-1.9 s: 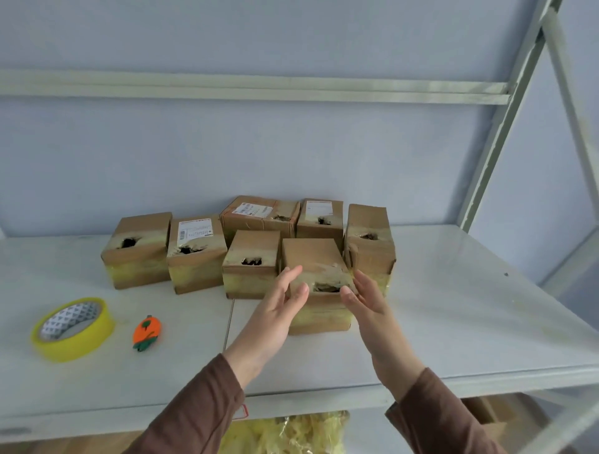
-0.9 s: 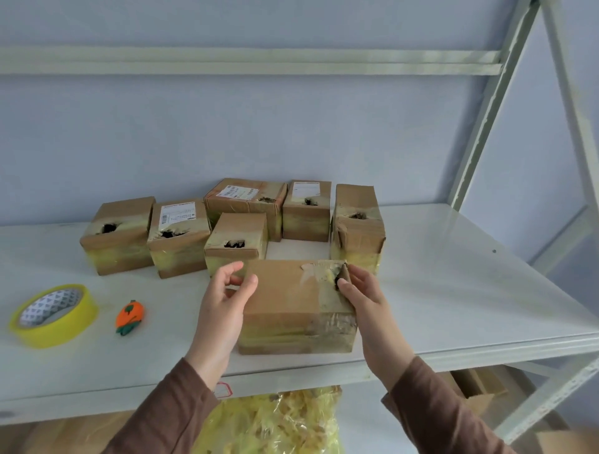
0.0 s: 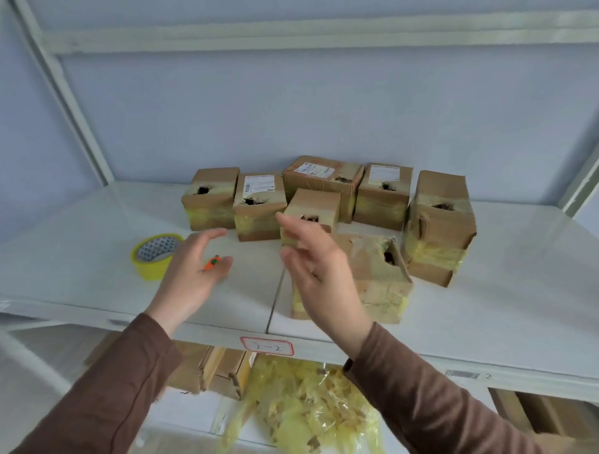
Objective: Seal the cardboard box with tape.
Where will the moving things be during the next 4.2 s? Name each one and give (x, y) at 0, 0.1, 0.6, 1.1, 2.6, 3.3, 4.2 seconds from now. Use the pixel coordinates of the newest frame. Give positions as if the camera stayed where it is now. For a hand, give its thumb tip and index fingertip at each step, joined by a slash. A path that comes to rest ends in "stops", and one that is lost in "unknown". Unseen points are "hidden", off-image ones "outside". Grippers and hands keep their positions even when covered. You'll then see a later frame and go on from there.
cardboard box with shipping label: (365, 279) (365, 279) (365, 279) (365, 279) (365, 279) (365, 279) (331, 292)
yellow tape roll: (156, 256) (156, 256) (156, 256) (147, 248) (380, 364) (379, 351) (388, 336)
orange carrot-shaped cutter: (212, 263) (212, 263) (212, 263) (208, 262) (427, 350) (414, 322) (418, 311)
left hand: (230, 257)/(228, 231) (194, 261)/(197, 230) (180, 259)/(189, 235) (183, 256)/(188, 252) (400, 217)/(391, 222) (397, 233)/(383, 241) (372, 291)/(396, 241)
right hand: (290, 248)/(281, 217) (255, 255)/(249, 228) (228, 275)/(229, 249) (201, 260)/(222, 255) (370, 333)/(387, 298) (369, 301)/(382, 289) (375, 296)/(386, 290)

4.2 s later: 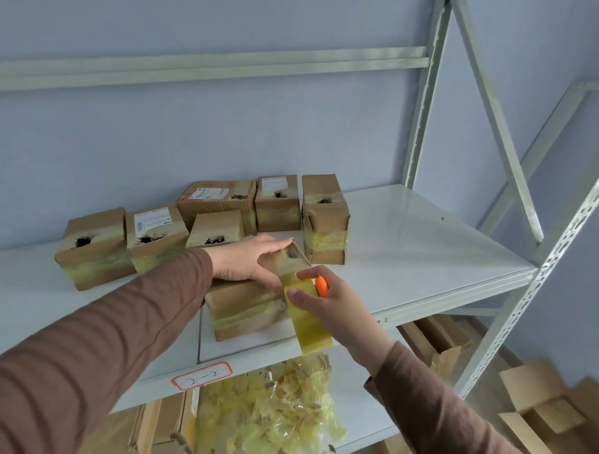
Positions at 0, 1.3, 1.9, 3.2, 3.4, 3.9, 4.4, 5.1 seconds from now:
cardboard box with shipping label: (251, 298) (242, 292) (229, 281) (246, 271) (238, 269) stops
yellow tape roll: (307, 315) (301, 323) (274, 258) (285, 333) (289, 331) (286, 338) (276, 339) (280, 335)
orange carrot-shaped cutter: (321, 286) (304, 301) (297, 263) (299, 293) (306, 293) (323, 256) (279, 253) (292, 276)
left hand: (285, 284)/(294, 237) (264, 272)/(280, 240) (244, 246)/(266, 220) (248, 267)/(271, 244) (240, 270)/(241, 240) (277, 291)/(291, 298) stops
right hand: (286, 286)/(294, 278) (294, 304)/(292, 281) (267, 263)/(282, 212) (277, 291)/(274, 283) (282, 290)/(276, 291) (303, 259)/(314, 251) (275, 259)/(275, 255) (289, 270)/(280, 270)

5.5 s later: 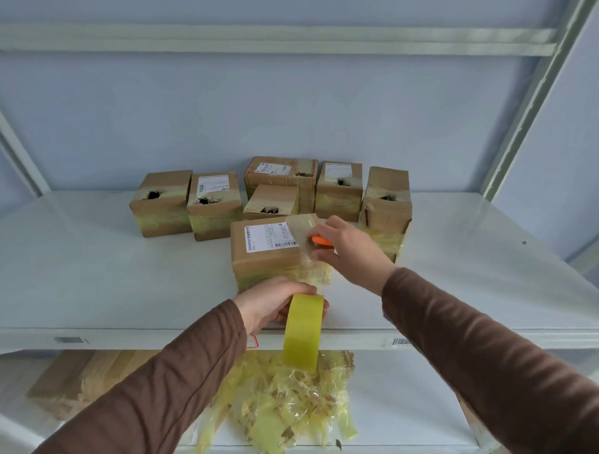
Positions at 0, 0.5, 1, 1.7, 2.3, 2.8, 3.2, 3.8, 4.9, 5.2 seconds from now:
cardboard box with shipping label: (278, 250) (278, 250) (278, 250) (278, 250) (278, 250) (311, 257) (322, 260) (323, 275) (307, 258) (315, 257)
yellow tape roll: (303, 331) (278, 333) (302, 316) (337, 326) (335, 308) (358, 316) (363, 320) (364, 324) (360, 277) (372, 302)
orange carrot-shaped cutter: (321, 241) (319, 248) (363, 259) (367, 294) (352, 276) (378, 279) (384, 285) (385, 292) (393, 278) (399, 284)
left hand: (316, 290)/(325, 305) (293, 284)/(301, 299) (300, 265)/(312, 271) (312, 179)/(319, 192) (310, 205)/(299, 225) (318, 210)/(308, 197) (321, 207)/(308, 223) (323, 270)/(332, 227) (323, 249)/(345, 222) (324, 242)/(349, 217)
right hand: (312, 252)/(309, 238) (301, 258)/(312, 242) (343, 252)/(349, 254) (341, 283)/(329, 277) (319, 268)/(323, 271) (345, 273)/(348, 274) (350, 276)/(353, 278) (360, 278)/(351, 280) (364, 269)/(378, 287) (370, 279)/(382, 299)

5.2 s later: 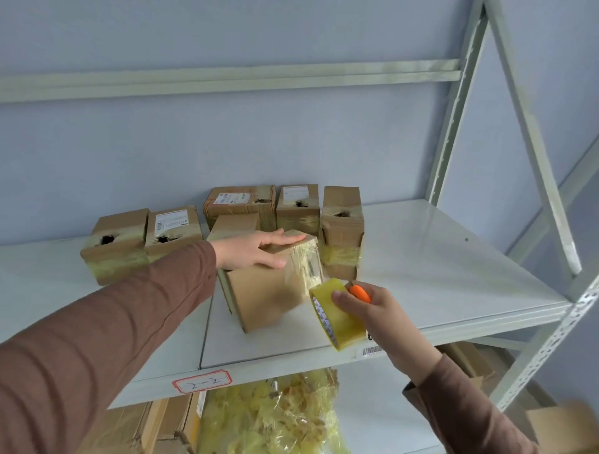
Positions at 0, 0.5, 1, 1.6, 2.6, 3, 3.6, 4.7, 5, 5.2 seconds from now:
cardboard box with shipping label: (271, 281) (274, 286) (271, 288) (289, 271) (280, 280) (284, 286) (277, 262) stops
yellow tape roll: (336, 315) (327, 279) (317, 277) (322, 324) (323, 253) (317, 240) (315, 319) (314, 322) (314, 316) (308, 315)
orange carrot-shaped cutter: (358, 293) (356, 269) (346, 279) (345, 309) (356, 244) (348, 251) (338, 313) (323, 262) (315, 261) (315, 262)
left hand: (287, 263)/(307, 235) (304, 278)/(307, 229) (288, 273)/(308, 245) (291, 277)/(303, 238) (287, 239)/(302, 237) (302, 277)/(316, 240) (285, 257)/(286, 211) (319, 281)/(320, 290) (315, 277)/(316, 284) (309, 279)/(315, 284)
right hand: (331, 293)/(346, 310) (337, 255)/(332, 273) (322, 272)/(327, 286) (320, 303)/(330, 324) (330, 239)/(331, 220) (322, 245)/(324, 257) (315, 302)/(333, 324) (319, 264)/(322, 254) (317, 261)/(312, 253) (324, 252)/(313, 253)

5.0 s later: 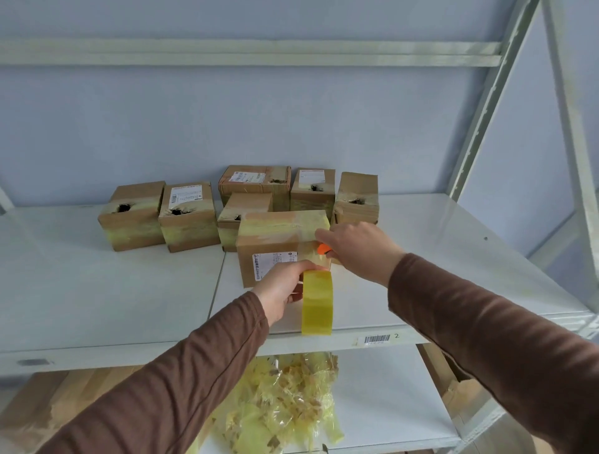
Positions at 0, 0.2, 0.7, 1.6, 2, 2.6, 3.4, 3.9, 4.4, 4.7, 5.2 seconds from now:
cardboard box with shipping label: (282, 246) (282, 246) (282, 246) (282, 246) (282, 246) (294, 245) (279, 261) (283, 261) (281, 263) (283, 279) (281, 282)
yellow tape roll: (317, 302) (313, 301) (264, 316) (146, 298) (139, 293) stops
orange carrot-shaped cutter: (324, 248) (324, 249) (324, 238) (177, 278) (179, 286) stops
left hand: (322, 265)/(323, 271) (316, 266)/(322, 272) (280, 274)/(290, 282) (175, 278)/(182, 246) (199, 269)/(184, 219) (311, 232)/(306, 225) (256, 245)/(247, 224) (278, 260)/(279, 223) (237, 230)/(244, 239) (240, 257)/(238, 248) (262, 249)/(249, 244)
right hand: (325, 248)/(322, 240) (334, 240)/(322, 241) (316, 244)/(315, 241) (187, 273)/(191, 274) (220, 270)/(211, 251) (324, 236)/(326, 230) (315, 257)/(316, 233) (297, 260)/(295, 224) (327, 226)/(316, 232) (328, 254)/(333, 258) (298, 255)/(311, 244)

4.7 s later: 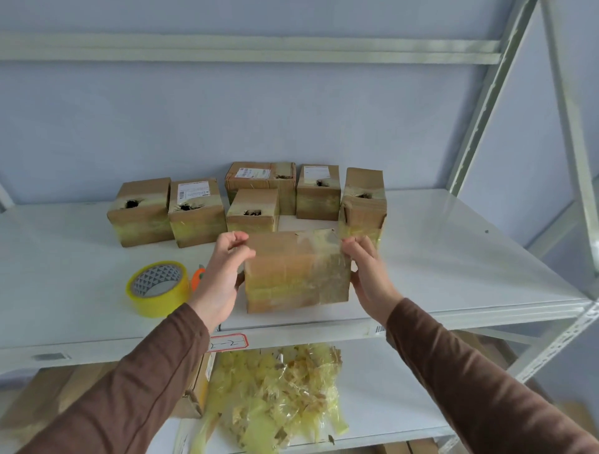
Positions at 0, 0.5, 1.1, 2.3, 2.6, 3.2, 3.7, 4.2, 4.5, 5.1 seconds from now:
cardboard box with shipping label: (297, 271) (293, 275) (294, 255) (296, 257) (297, 270) (297, 269) (308, 276) (297, 255) stops
yellow tape roll: (158, 287) (158, 287) (158, 287) (158, 287) (158, 287) (158, 287) (158, 287) (158, 287) (158, 287) (175, 291)
left hand: (254, 250)/(251, 241) (274, 243)/(260, 239) (268, 231)/(273, 226) (237, 217)/(255, 227) (262, 253)/(245, 227) (267, 239)/(261, 237) (254, 256)/(266, 266) (294, 238)/(264, 222) (293, 248)/(268, 226) (191, 291)/(190, 259)
right hand: (339, 246)/(344, 250) (309, 248)/(320, 238) (321, 238)/(329, 229) (351, 213)/(336, 224) (335, 249)/(335, 233) (313, 235)/(329, 227) (337, 241)/(335, 245) (328, 260)/(319, 253) (334, 238)/(316, 252) (211, 275)/(223, 247)

